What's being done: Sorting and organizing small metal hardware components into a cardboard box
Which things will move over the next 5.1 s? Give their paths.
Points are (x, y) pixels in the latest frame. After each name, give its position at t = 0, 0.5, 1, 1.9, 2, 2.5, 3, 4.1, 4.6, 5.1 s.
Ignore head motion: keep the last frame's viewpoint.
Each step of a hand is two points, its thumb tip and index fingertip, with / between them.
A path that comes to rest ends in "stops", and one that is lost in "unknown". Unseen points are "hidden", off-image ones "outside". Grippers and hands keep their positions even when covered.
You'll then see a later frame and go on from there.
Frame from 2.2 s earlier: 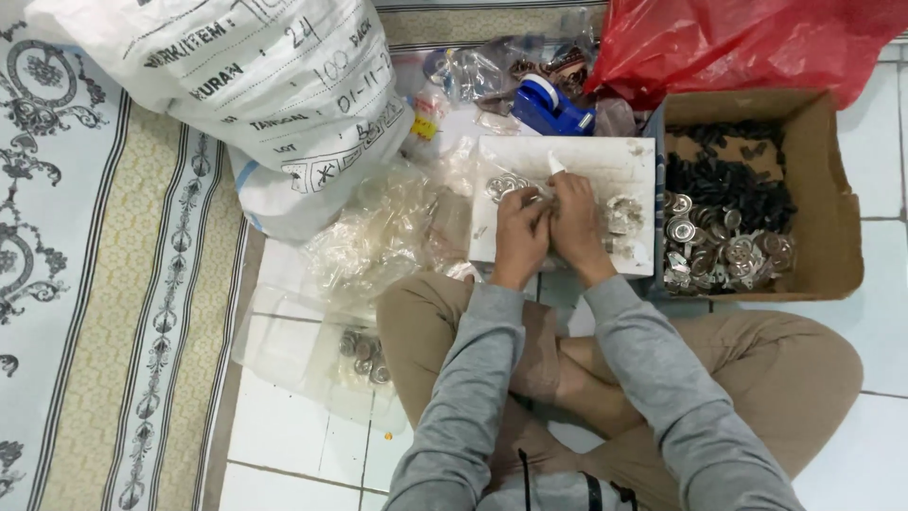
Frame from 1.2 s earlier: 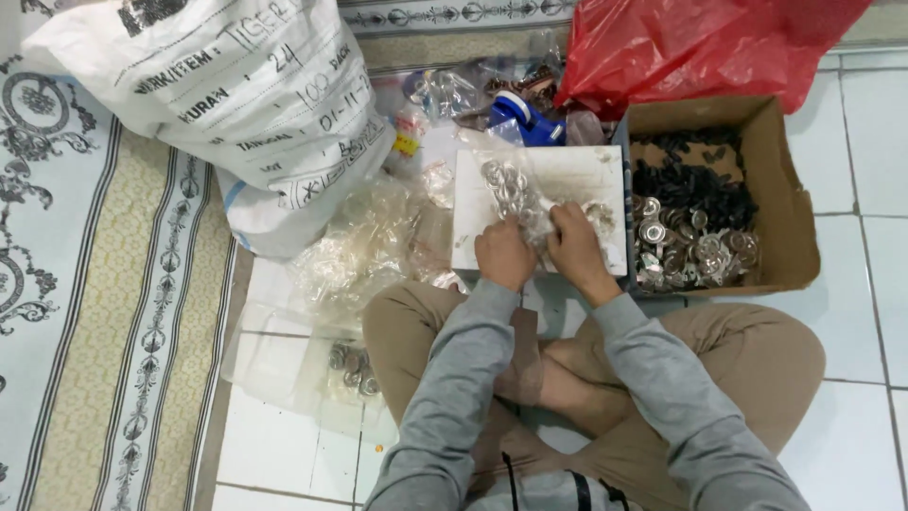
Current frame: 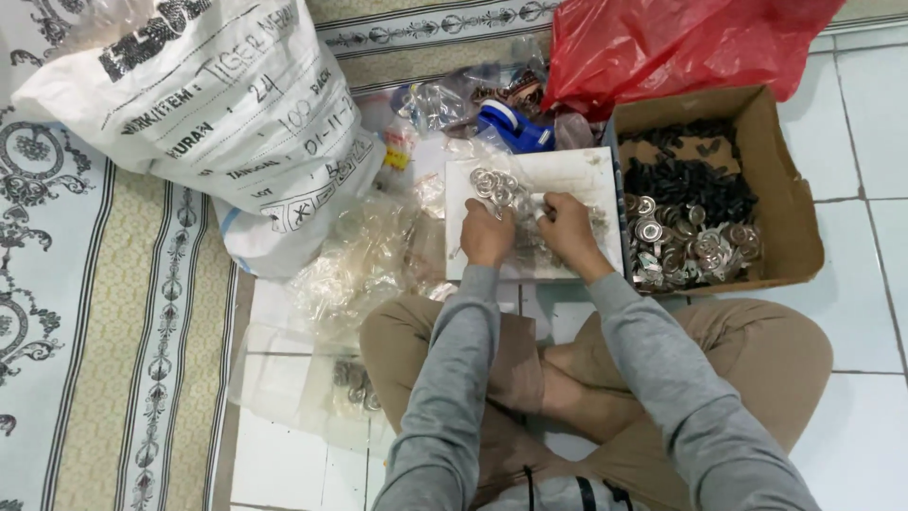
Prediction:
left hand: (506, 210)/(484, 211) (508, 239)/(500, 225) (531, 205)/(505, 167) (506, 252)/(516, 237) (506, 249)/(516, 232) (505, 247)/(504, 252) (510, 267)/(510, 249) (499, 224)/(484, 213) (525, 234)/(521, 207) (532, 235)/(521, 205)
right hand: (542, 218)/(545, 214) (546, 243)/(544, 238) (544, 253)/(538, 248) (551, 246)/(555, 236) (572, 238)/(573, 230) (542, 243)/(539, 225) (543, 249)/(552, 241) (528, 209)/(541, 191) (567, 148)/(567, 140) (540, 132)/(538, 111)

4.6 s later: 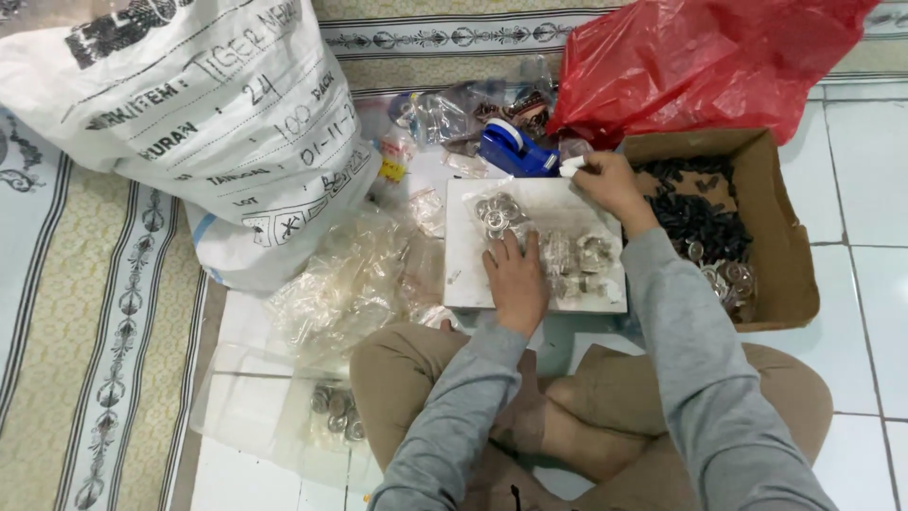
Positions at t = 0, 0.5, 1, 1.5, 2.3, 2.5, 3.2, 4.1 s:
strip of clear tape: hidden hidden hidden hidden hidden (571, 165) (519, 223) (515, 268)
left hand: (533, 264)/(531, 236) (540, 265)/(530, 233) (542, 268)/(530, 230) (541, 266)/(529, 231) (541, 264)/(530, 232) (543, 267)/(529, 231) (522, 220)/(522, 213) (514, 292)/(511, 292)
right hand: (573, 175)/(573, 166) (548, 156)/(546, 134) (550, 156)/(554, 128) (553, 167)/(571, 133) (566, 168)/(595, 130) (575, 167)/(597, 127) (547, 236)/(545, 167) (542, 270)/(535, 229)

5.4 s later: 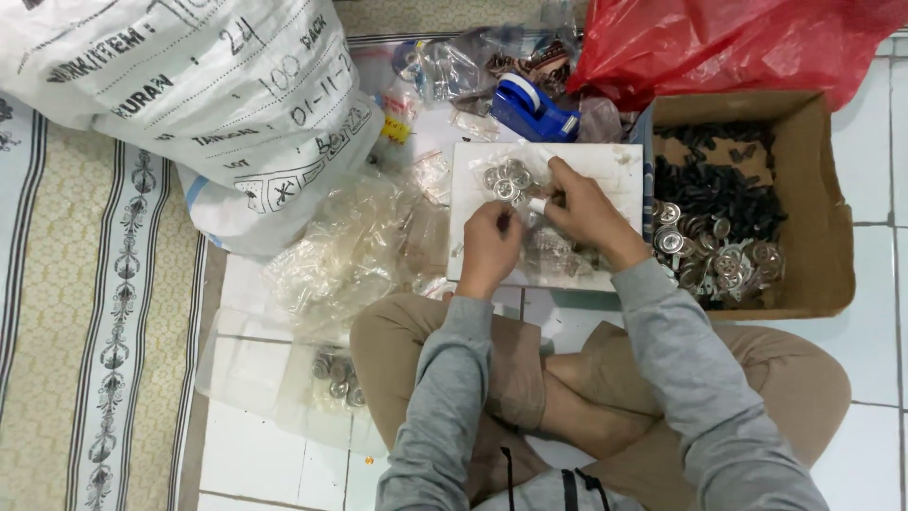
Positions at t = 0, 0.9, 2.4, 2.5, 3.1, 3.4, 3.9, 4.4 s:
clear plastic bag of silver metal discs: (511, 185) (516, 187) (543, 206) (545, 207) (550, 224) (554, 223) (551, 229) (540, 233)
left hand: (518, 219)/(517, 219) (515, 201)/(510, 203) (516, 202)/(528, 206) (511, 204)/(519, 203) (551, 247)/(546, 205) (564, 252)/(535, 207) (527, 227)/(522, 218) (518, 239)/(508, 207)
right hand: (544, 209)/(547, 189) (541, 238)/(529, 209) (571, 219)/(602, 170) (575, 211)/(599, 176) (540, 248)/(557, 199) (578, 226)/(585, 186) (574, 213)/(588, 198) (567, 221)/(573, 201)

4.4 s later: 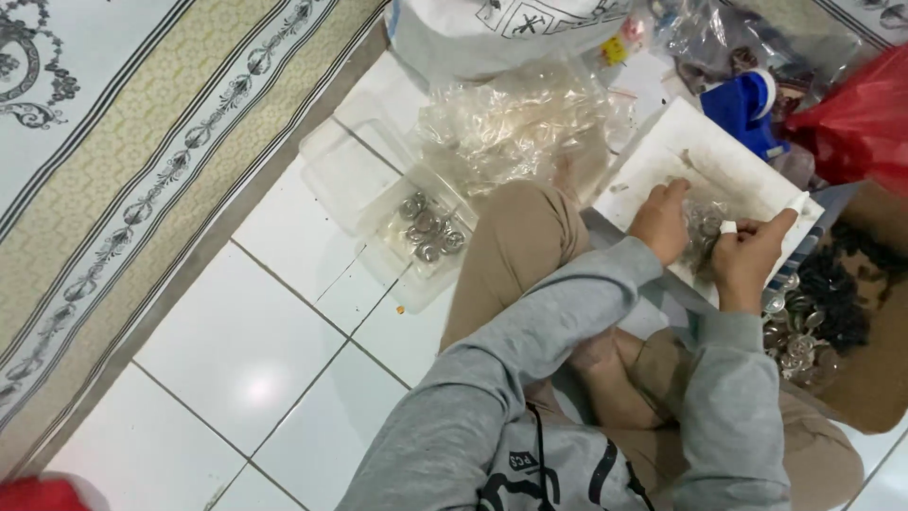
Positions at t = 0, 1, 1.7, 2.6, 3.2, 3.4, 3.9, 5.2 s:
clear plastic bag of silver metal discs: (704, 224) (435, 242) (427, 232) hidden hidden hidden hidden (476, 254)
left hand: (676, 216)/(689, 184) (410, 219)/(413, 211) (434, 261)/(410, 225) (756, 317)/(765, 294) (808, 301)/(801, 294) (799, 298)/(791, 294) (816, 308)/(804, 302) (732, 231)/(756, 189)
right hand: (738, 229)/(761, 217) (452, 275)/(457, 244) (696, 313)/(710, 297) (817, 337)/(838, 317) (797, 319)/(795, 301) (794, 311)/(792, 298) (798, 326)/(796, 302) (743, 256)/(765, 236)

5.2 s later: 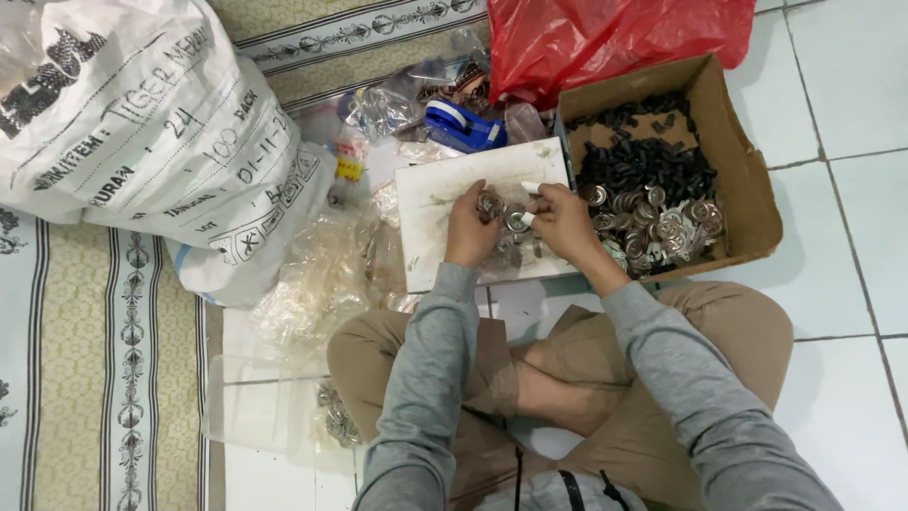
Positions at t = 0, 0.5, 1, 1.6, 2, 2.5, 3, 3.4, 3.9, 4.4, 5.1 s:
small bunch of silver metal discs: hidden hidden hidden hidden hidden (620, 188) (526, 198) (505, 204) (489, 197) stops
left hand: (499, 220)/(484, 181) (522, 237)/(518, 221) (501, 243)/(489, 222) (591, 194)/(594, 186) (592, 191)/(596, 203) (619, 181)/(628, 178) (519, 200)/(519, 195) (478, 210)/(468, 192) (548, 219)/(549, 202) (623, 197)/(624, 191) (638, 186)/(640, 179)
right hand: (535, 219)/(536, 192) (539, 220)/(538, 208) (529, 233)/(522, 216) (646, 205)/(646, 183) (634, 204)/(641, 181) (632, 196)/(634, 176) (552, 196)/(553, 184) (533, 205)/(529, 200) (623, 198)/(619, 178) (654, 206)/(652, 191) (651, 191)/(648, 174)

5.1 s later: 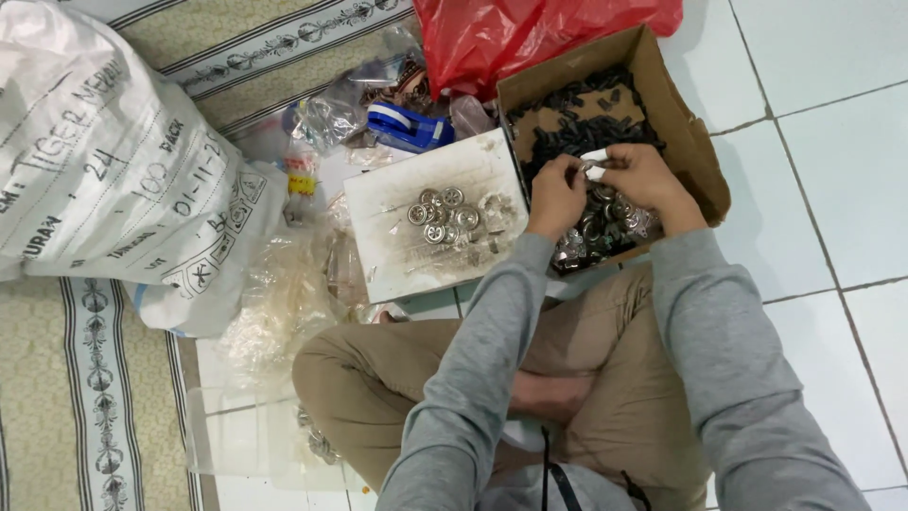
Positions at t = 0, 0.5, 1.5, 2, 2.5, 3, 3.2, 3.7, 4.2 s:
small bunch of silver metal discs: (582, 172) (464, 203) (454, 207) stops
empty clear plastic bag: hidden hidden hidden hidden hidden (273, 323) (266, 322) (235, 317) (386, 265)
left hand: (580, 174)/(583, 167) (458, 210)/(455, 202) (452, 231)/(410, 212) (453, 230)/(409, 212) (316, 260)/(297, 247) (271, 336)/(269, 337) (255, 329)/(259, 328) (196, 321)/(214, 322) (376, 264)/(358, 253)
right hand: (596, 177)/(591, 161) (487, 193)/(482, 186) (475, 227)/(462, 187) (468, 248)/(467, 182) (464, 260)/(478, 227) (465, 254)/(472, 215) (468, 246)/(479, 206) (441, 275)/(435, 241) (438, 293)/(420, 279)

